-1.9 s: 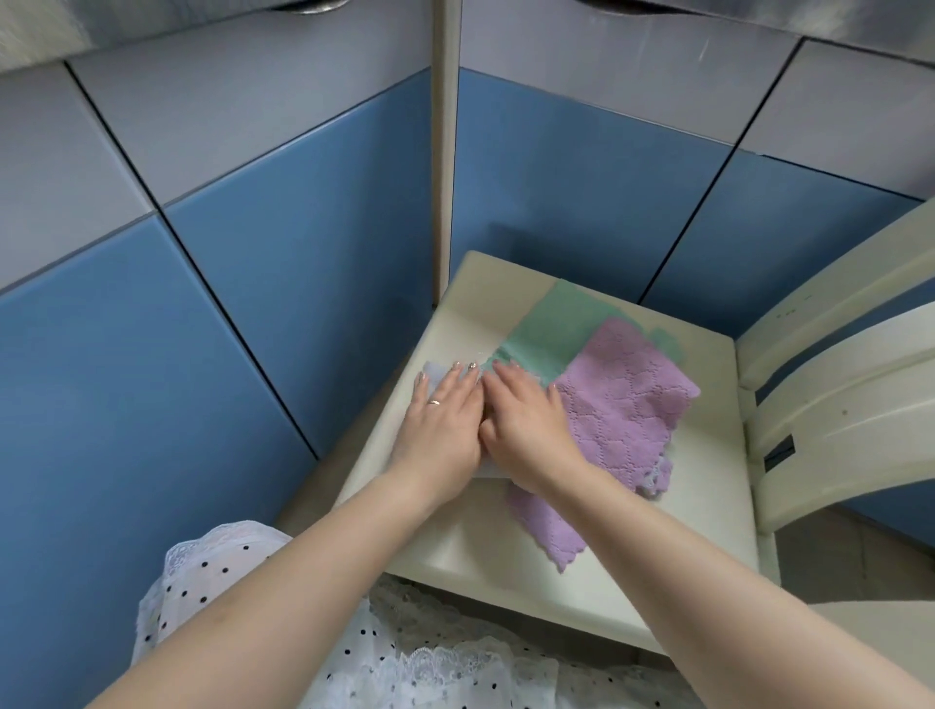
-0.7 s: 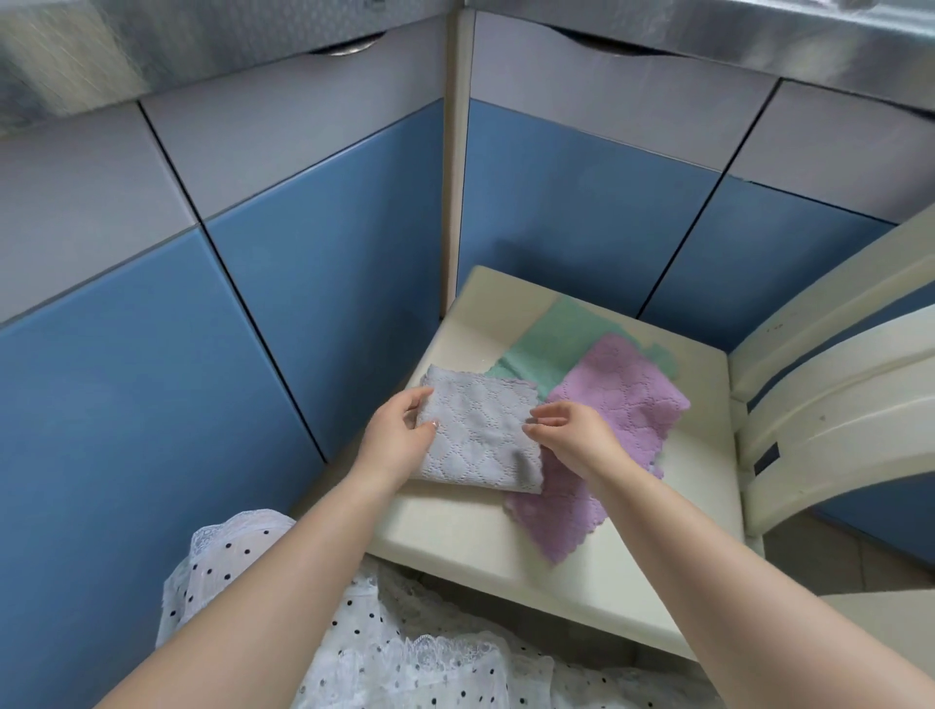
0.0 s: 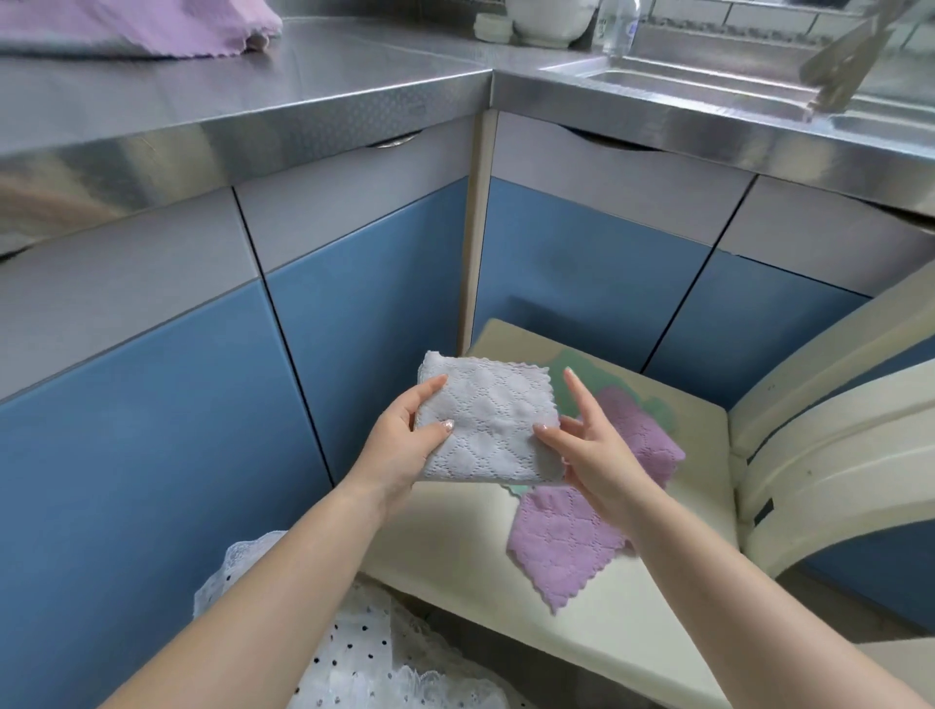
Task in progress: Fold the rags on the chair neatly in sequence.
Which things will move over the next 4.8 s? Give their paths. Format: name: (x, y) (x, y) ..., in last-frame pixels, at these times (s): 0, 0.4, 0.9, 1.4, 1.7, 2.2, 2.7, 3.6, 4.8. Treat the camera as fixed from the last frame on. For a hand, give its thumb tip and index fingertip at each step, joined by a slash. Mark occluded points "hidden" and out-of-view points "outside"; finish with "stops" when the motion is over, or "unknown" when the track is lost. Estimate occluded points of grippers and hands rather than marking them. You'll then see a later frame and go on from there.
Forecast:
light grey rag: (489, 420) (365, 307) outside outside outside outside hidden hidden hidden
purple and grey two-sided rag: (584, 512) (584, 512) (584, 512) (584, 512) (584, 512) (584, 512) (584, 512) (624, 464) (618, 382)
left hand: (451, 424)/(451, 376) (313, 314)/(313, 259) outside outside outside (158, 204)/(181, 204) (534, 515)/(534, 503) (563, 443)/(577, 444) (482, 333)/(492, 330)
right hand: (532, 428)/(550, 374) (435, 293)/(408, 269) outside outside outside (249, 143)/(238, 156) (616, 474)/(600, 475) (631, 470)/(615, 450) (725, 404)/(736, 399)

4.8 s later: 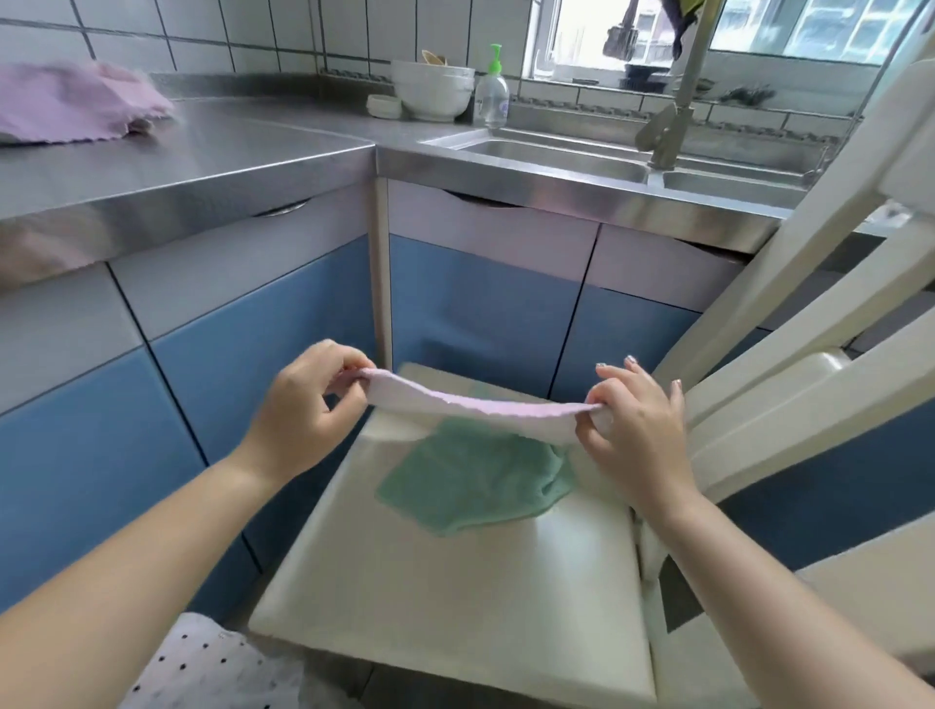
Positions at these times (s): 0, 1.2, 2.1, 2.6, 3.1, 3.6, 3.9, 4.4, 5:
purple and grey two-sided rag: (479, 411) (438, 539) (443, 536) (443, 536) (430, 542) (437, 533) (461, 501) (461, 548) (461, 558)
left hand: (359, 380)/(370, 377) (340, 481)/(337, 472) (421, 544)/(415, 500) (401, 551)/(379, 506) (445, 607)/(447, 577) (431, 584)/(427, 553) (385, 500)/(377, 502) (418, 519)/(417, 488) (390, 583)/(422, 558)
right hand: (584, 419)/(591, 413) (532, 497)/(540, 500) (433, 549)/(435, 509) (489, 537)/(497, 494) (431, 496)/(431, 483) (440, 493)/(455, 481) (444, 429)/(446, 437) (504, 501)/(502, 502) (516, 610)/(491, 580)

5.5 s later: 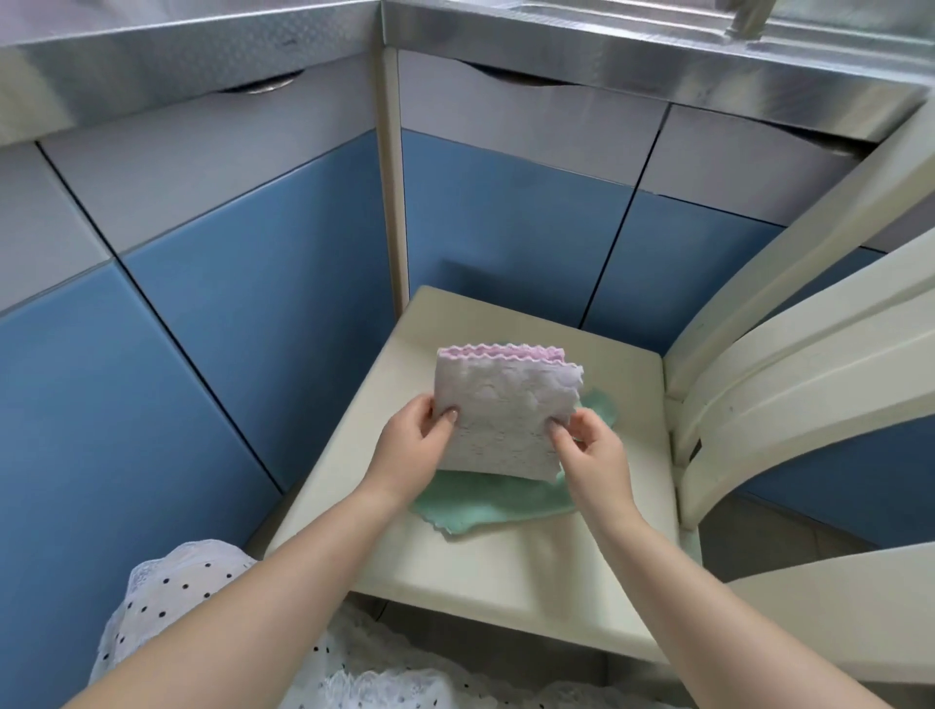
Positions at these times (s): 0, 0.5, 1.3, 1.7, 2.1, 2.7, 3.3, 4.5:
purple and grey two-sided rag: (504, 414) (493, 426) (494, 426) (497, 427) (500, 408) (343, 245) outside outside
left hand: (452, 410)/(458, 414) (453, 414)/(434, 381) (479, 425)/(466, 382) (448, 414)/(454, 389) (444, 397)/(449, 362) (247, 249)/(241, 193) unknown
right hand: (549, 423)/(543, 422) (533, 420)/(542, 409) (502, 430)/(518, 395) (533, 421)/(550, 393) (545, 408)/(535, 385) (414, 221)/(392, 168) outside outside

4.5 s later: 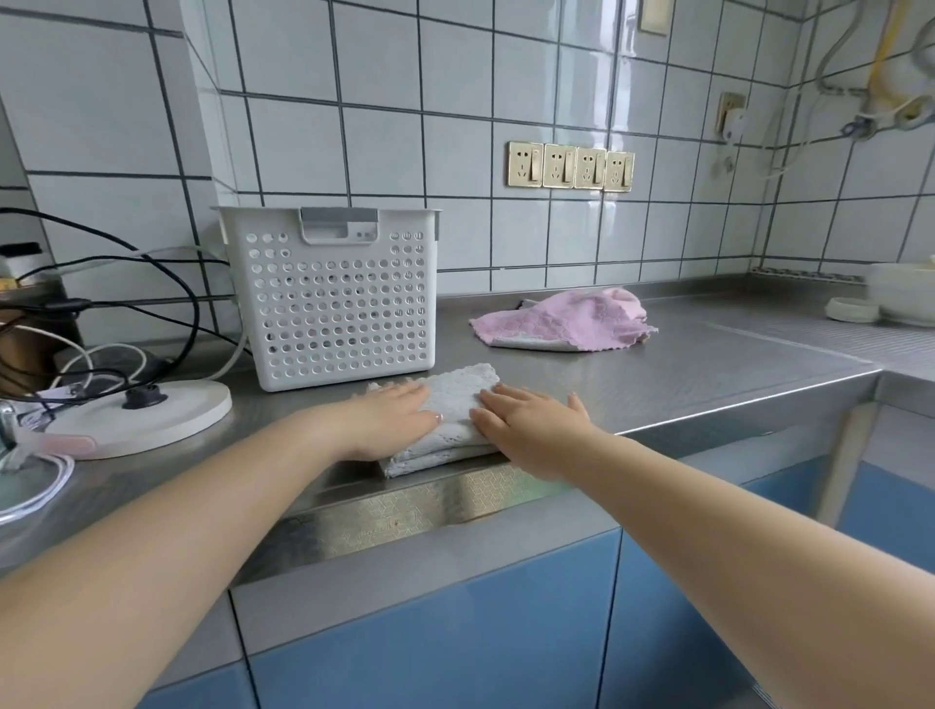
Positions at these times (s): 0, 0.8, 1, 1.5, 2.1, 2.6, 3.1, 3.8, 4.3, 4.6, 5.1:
left hand: (436, 412)/(426, 381) outside outside outside outside outside outside outside outside outside outside
right hand: (475, 403)/(475, 400) outside outside outside outside outside outside outside outside outside outside

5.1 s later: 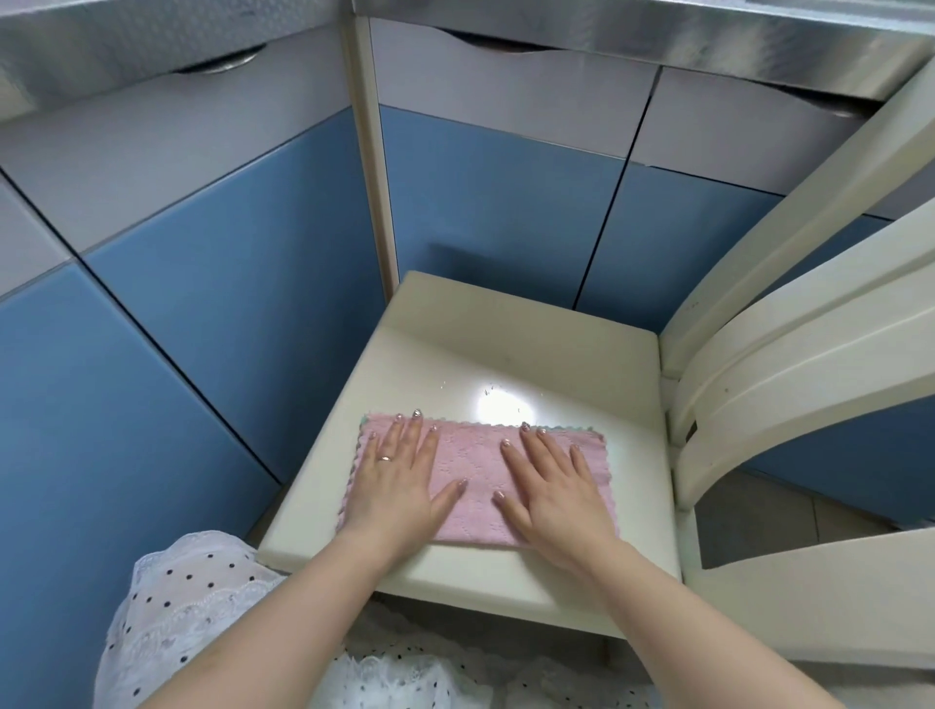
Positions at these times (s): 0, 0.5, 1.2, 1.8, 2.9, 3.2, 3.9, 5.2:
green and pink two-sided rag: (478, 481) (474, 481) (481, 522) (491, 494) (516, 473) (507, 462) (520, 463) hidden
left hand: (461, 476)/(431, 419) (490, 575)/(508, 542) (413, 556)/(438, 515) (418, 533)/(441, 515) (465, 478)/(475, 439) (507, 494)/(505, 448) (455, 461)/(411, 438) unknown
right hand: (497, 487)/(505, 435) (496, 485)/(463, 448) (551, 558)/(521, 517) (548, 555)/(532, 560) (544, 445)/(584, 414) (505, 469)/(496, 426) (557, 446)/(577, 423) outside

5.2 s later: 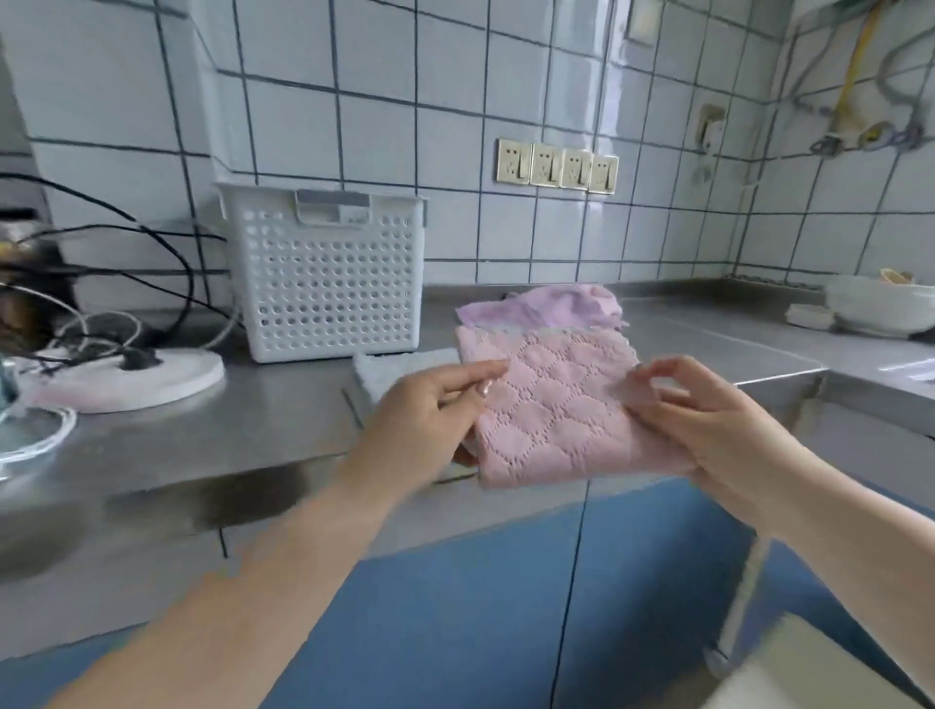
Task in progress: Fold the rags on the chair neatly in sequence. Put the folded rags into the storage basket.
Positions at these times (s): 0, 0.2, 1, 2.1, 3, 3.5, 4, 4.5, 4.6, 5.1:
light grey rag: (361, 409) (361, 409) (361, 409) (361, 409) (395, 350) (403, 59) (360, 44) (318, 156) (314, 184) hidden
purple and grey two-sided rag: (397, 376) (397, 376) (397, 376) (397, 376) (400, 357) (412, 96) (366, 88) (319, 173) (315, 197) hidden
green and pink two-sided rag: (562, 405) (469, 320) (422, 359) (422, 359) (413, 337) (421, 122) (367, 100) (320, 169) (314, 192) (300, 273)
left hand: (485, 381)/(512, 354) (405, 311)/(423, 302) (374, 292)/(387, 288) (398, 358)/(375, 331) (368, 317)/(365, 333) (369, 67)/(362, 137) (328, 66)/(330, 87) (286, 167)/(285, 179) (289, 191)/(284, 201) (271, 269)/(261, 303)
right hand: (625, 400)/(623, 381) (513, 312)/(497, 299) (459, 294)/(447, 293) (451, 344)/(443, 363) (441, 318)/(446, 353) (448, 97)/(445, 147) (391, 87)/(394, 118) (345, 177)/(346, 180) (339, 200)/(338, 200) (322, 267)/(327, 282)

